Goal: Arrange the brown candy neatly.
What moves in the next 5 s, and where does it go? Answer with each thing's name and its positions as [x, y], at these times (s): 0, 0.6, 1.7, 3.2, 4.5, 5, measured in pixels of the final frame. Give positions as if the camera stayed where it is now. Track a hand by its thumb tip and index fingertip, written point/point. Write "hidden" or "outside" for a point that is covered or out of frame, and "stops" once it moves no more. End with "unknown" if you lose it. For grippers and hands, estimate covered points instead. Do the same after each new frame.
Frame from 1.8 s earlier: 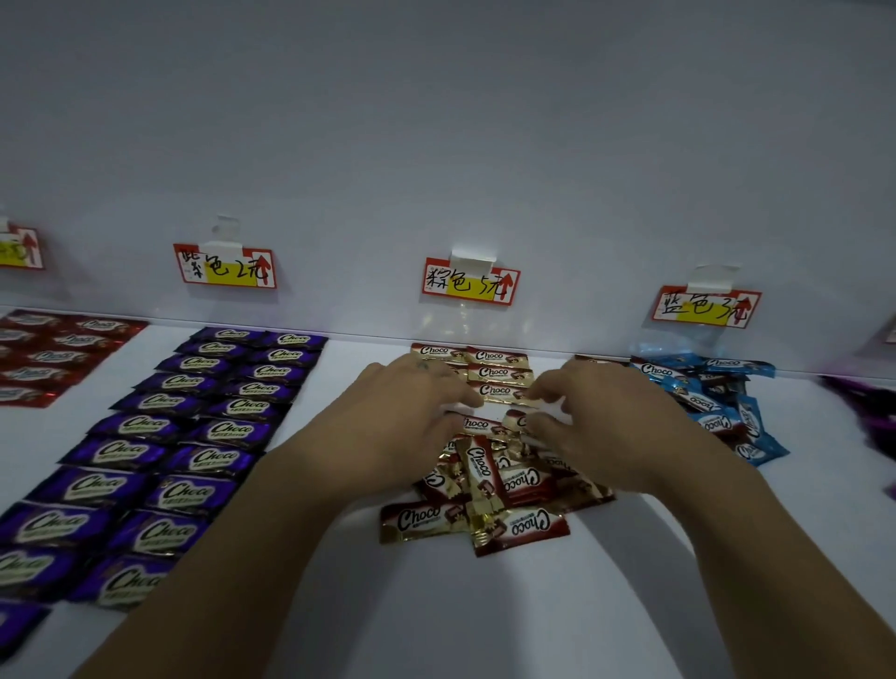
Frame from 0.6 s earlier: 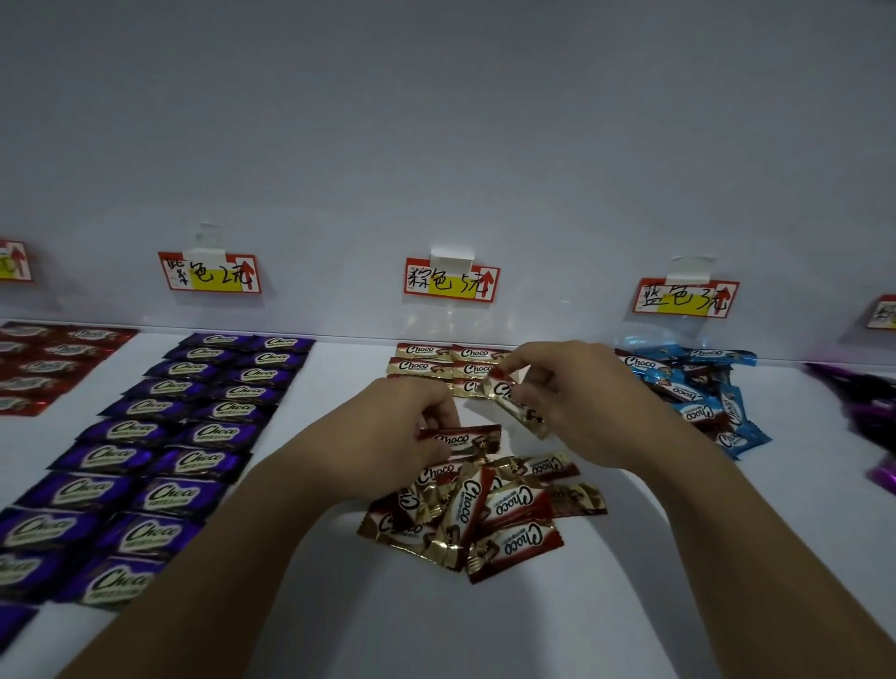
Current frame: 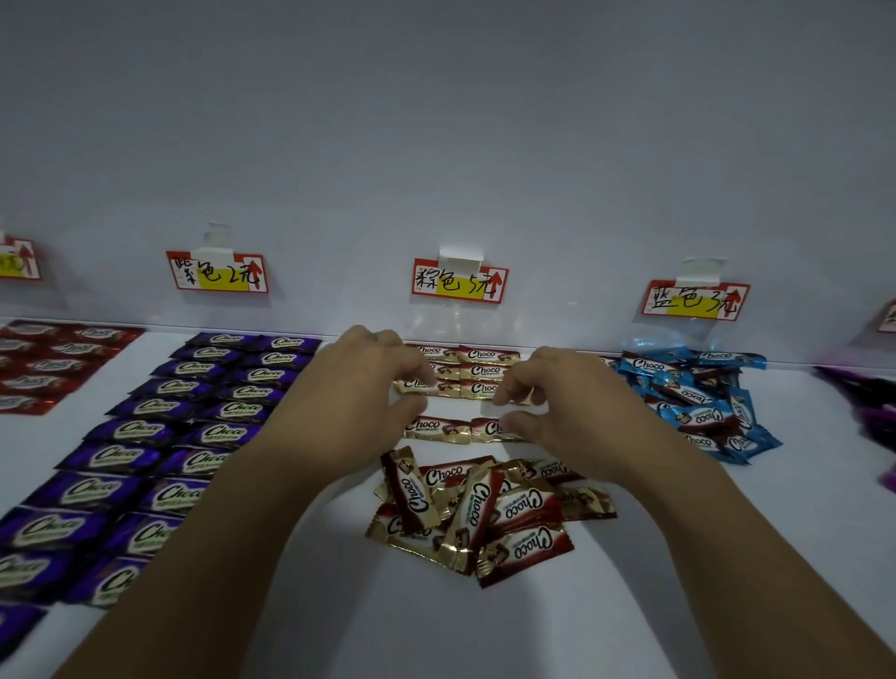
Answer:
brown and gold Choco candy: [437, 428] [445, 412] [435, 419] stops
brown and gold Choco candy: [496, 430] [473, 413] hidden [483, 411] stops
brown and gold Choco candy: [410, 487] [410, 487] [403, 497] [425, 416] [440, 439] [435, 439]
brown and gold Choco candy: [473, 514] [473, 514] [462, 534] [499, 415] [521, 407] [485, 440]
left hand: [434, 393]/[444, 371] [436, 396]/[445, 398] [396, 483]/[440, 455] [442, 392]/[472, 345] [440, 434]/[455, 423] [436, 437]/[450, 414]
right hand: [493, 412]/[481, 395] [484, 404]/[466, 398] [445, 514]/[425, 452] [512, 404]/[509, 399] [522, 403]/[506, 376] [482, 434]/[484, 418]

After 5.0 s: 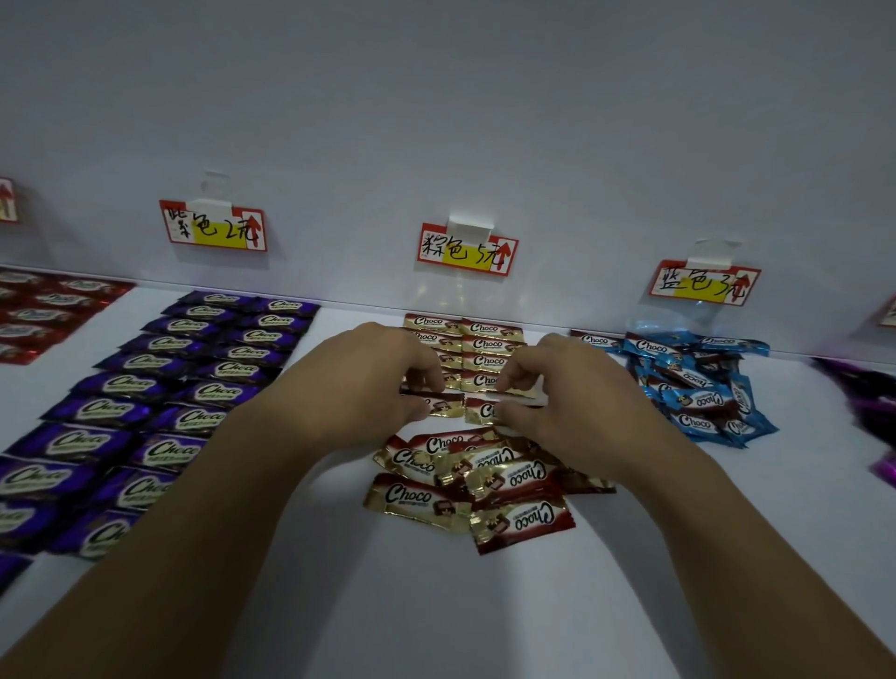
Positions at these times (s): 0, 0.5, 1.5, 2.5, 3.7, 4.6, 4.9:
brown and gold Choco candy: [514, 479] [514, 479] [514, 479] [502, 427] [485, 387] [487, 431] [482, 432]
left hand: [437, 405]/[452, 384] [434, 397]/[454, 389] [458, 396]/[482, 386] [437, 453]/[436, 441] [444, 422]/[447, 396] [444, 455]/[451, 448] [435, 447]/[449, 433]
right hand: [484, 404]/[487, 389] [485, 413]/[465, 393] [493, 419]/[479, 409] [504, 420]/[501, 414] [492, 402]/[483, 341] [491, 413]/[503, 414] [475, 446]/[474, 426]

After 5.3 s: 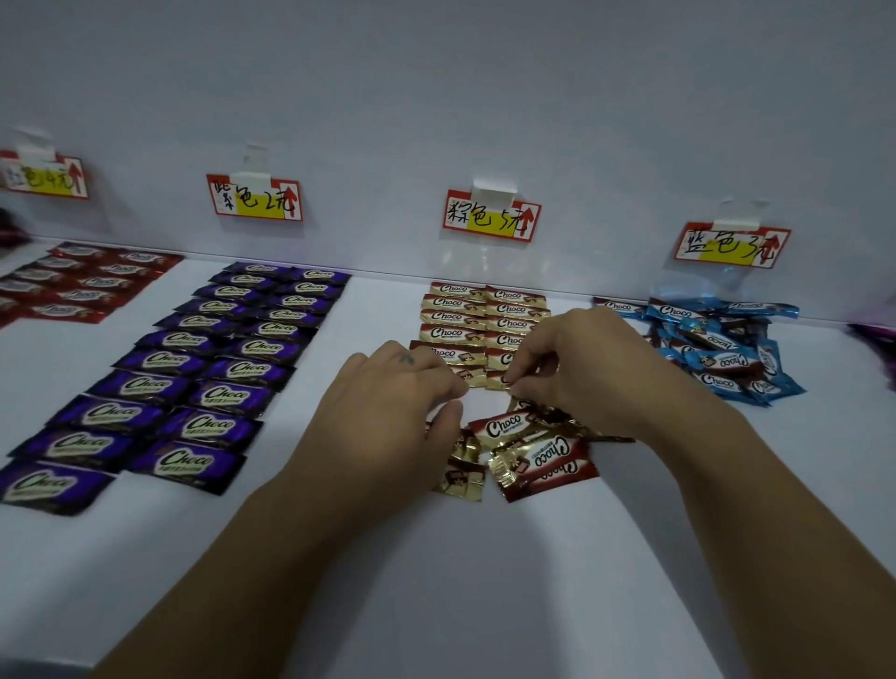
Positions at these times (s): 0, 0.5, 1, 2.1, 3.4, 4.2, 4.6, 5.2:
brown and gold Choco candy: [469, 377] [455, 374] [442, 371] [471, 376] [453, 374] stops
brown and gold Choco candy: [497, 379] [524, 380] [516, 396] [505, 379] [518, 383] stops
brown and gold Choco candy: [501, 426] [501, 426] [501, 456] [500, 450] [494, 434] [437, 413] [443, 414] [458, 433]
brown and gold Choco candy: hidden hidden hidden hidden [572, 436] [526, 400] [520, 395] [525, 408]
left hand: [461, 390]/[474, 374] [490, 398]/[507, 369] [532, 453]/[533, 445] [467, 395]/[477, 370] [504, 428]/[502, 432] [448, 370]/[443, 383] [425, 362]/[434, 351] [462, 406]/[471, 409]
right hand: [503, 383]/[494, 378] [551, 391]/[530, 378] [540, 419]/[509, 399] [510, 379]/[504, 371] [545, 443]/[535, 407] [551, 367]/[542, 380] [534, 385]/[536, 381] [537, 403]/[543, 393]

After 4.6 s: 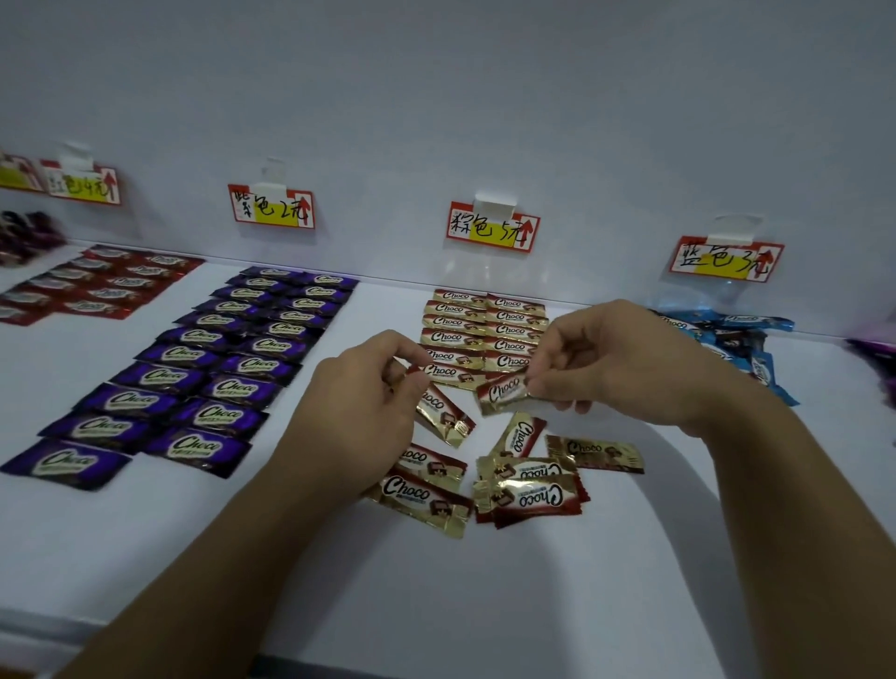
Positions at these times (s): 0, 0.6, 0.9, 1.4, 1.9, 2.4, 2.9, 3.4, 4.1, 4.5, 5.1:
brown and gold Choco candy: [440, 412] [453, 430] [461, 414] [469, 403] [445, 397] stops
brown and gold Choco candy: [507, 391] [513, 405] [504, 407] [506, 400] [516, 401] [515, 415] stops
brown and gold Choco candy: [431, 463] [431, 463] [431, 463] [431, 463] [431, 463] [431, 463] [417, 499] [385, 489] [371, 533] [406, 518] [417, 450]
brown and gold Choco candy: [518, 438] [518, 438] [518, 438] [518, 438] [518, 438] [503, 446] [487, 476] [546, 438] [519, 443] [495, 447] [489, 438]
left hand: [424, 361]/[433, 352] [457, 404]/[466, 407] [455, 398]/[465, 398] [459, 382]/[467, 387] [400, 369]/[414, 341] [432, 399]/[454, 392] [424, 468]/[435, 453] [414, 449]/[427, 445] [409, 449]/[413, 423] [427, 489]/[426, 480] [438, 489]/[424, 450]
right hand: [525, 385]/[528, 382] [529, 404]/[535, 394] [506, 417]/[503, 401] [510, 406]/[510, 399] [534, 410]/[526, 401] [504, 444]/[489, 424] [494, 485]/[492, 451] [540, 448]/[546, 452] [524, 433]/[545, 462] [528, 439]/[576, 416] [474, 498]/[498, 469]

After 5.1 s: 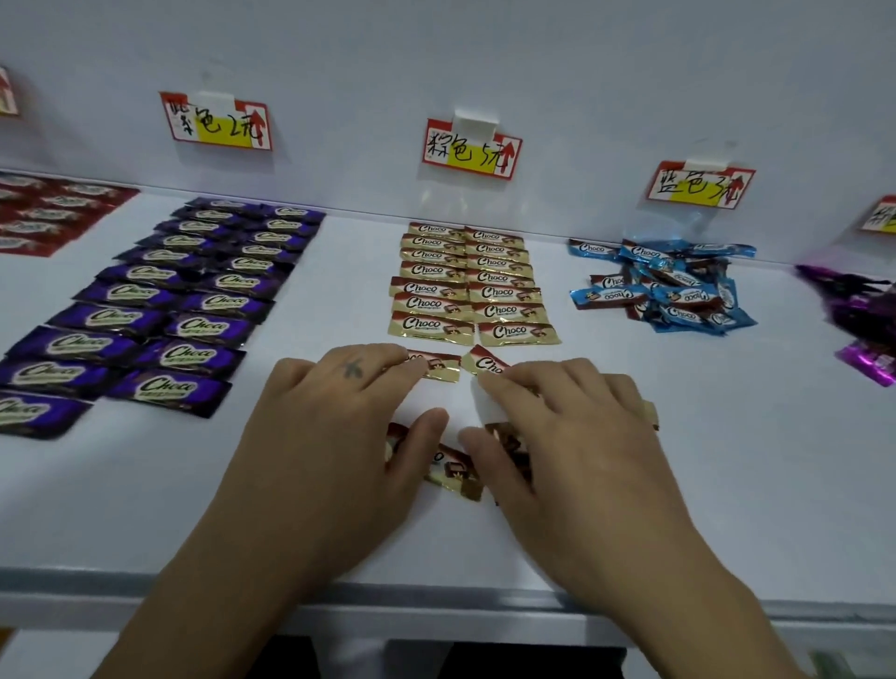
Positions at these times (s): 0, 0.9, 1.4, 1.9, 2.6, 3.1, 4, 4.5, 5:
brown and gold Choco candy: [433, 364] [432, 350] [438, 353] [439, 356] [460, 355] [450, 351] [437, 352] stops
brown and gold Choco candy: [487, 363] [516, 365] [516, 358] [527, 363] [496, 354] [518, 354] stops
brown and gold Choco candy: [448, 468] [448, 468] [448, 468] [448, 468] [448, 468] [448, 468] [420, 408] [453, 387] [459, 386]
brown and gold Choco candy: hidden hidden hidden hidden hidden hidden [531, 380] [525, 395] [550, 356]
left hand: [439, 414]/[416, 381] [436, 411]/[433, 381] [440, 407]/[437, 382] [438, 412]/[438, 380] [455, 375]/[444, 308] [465, 396]/[463, 341] [407, 381]/[418, 347] [422, 404]/[421, 401] [429, 417]/[419, 408]
right hand: [477, 419]/[493, 394] [521, 399]/[515, 383] [520, 390]/[508, 359] [498, 430]/[502, 349] [470, 378]/[512, 317] [549, 381]/[524, 331] [555, 391]/[539, 357] [545, 394]/[532, 358] [548, 342]/[548, 341]

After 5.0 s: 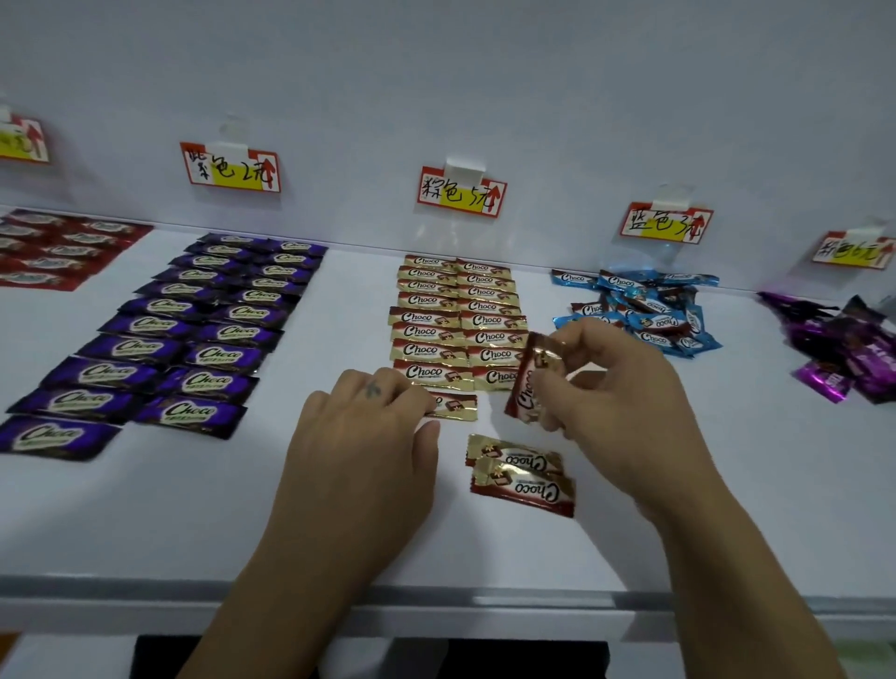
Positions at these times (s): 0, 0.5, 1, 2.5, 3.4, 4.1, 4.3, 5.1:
brown and gold Choco candy: [451, 406] [453, 409] [453, 405] [466, 439] stops
brown and gold Choco candy: [522, 486] [522, 486] [522, 486] [523, 537] [464, 513] stops
brown and gold Choco candy: [532, 378] [501, 413] [489, 407] [526, 424] stops
brown and gold Choco candy: [514, 456] [514, 456] [514, 456] [537, 508] [444, 463] [423, 400] [422, 402] [464, 460]
brown and gold Choco candy: [621, 440] [621, 440] [621, 440] [611, 480] [559, 448] [557, 423] [583, 425] [512, 453]
left hand: [424, 435]/[415, 427] [439, 436]/[432, 425] [442, 437]/[432, 422] [510, 520]/[513, 486] [419, 440]/[440, 402] [421, 378]/[414, 370] [437, 377]/[428, 354] [438, 472]/[445, 455]
right hand: [530, 366]/[530, 365] [513, 408]/[511, 388] [482, 437]/[475, 410] [592, 474]/[583, 417] [575, 404]/[545, 418] [546, 412]/[542, 414] [566, 407]/[587, 369] [522, 482]/[515, 456]

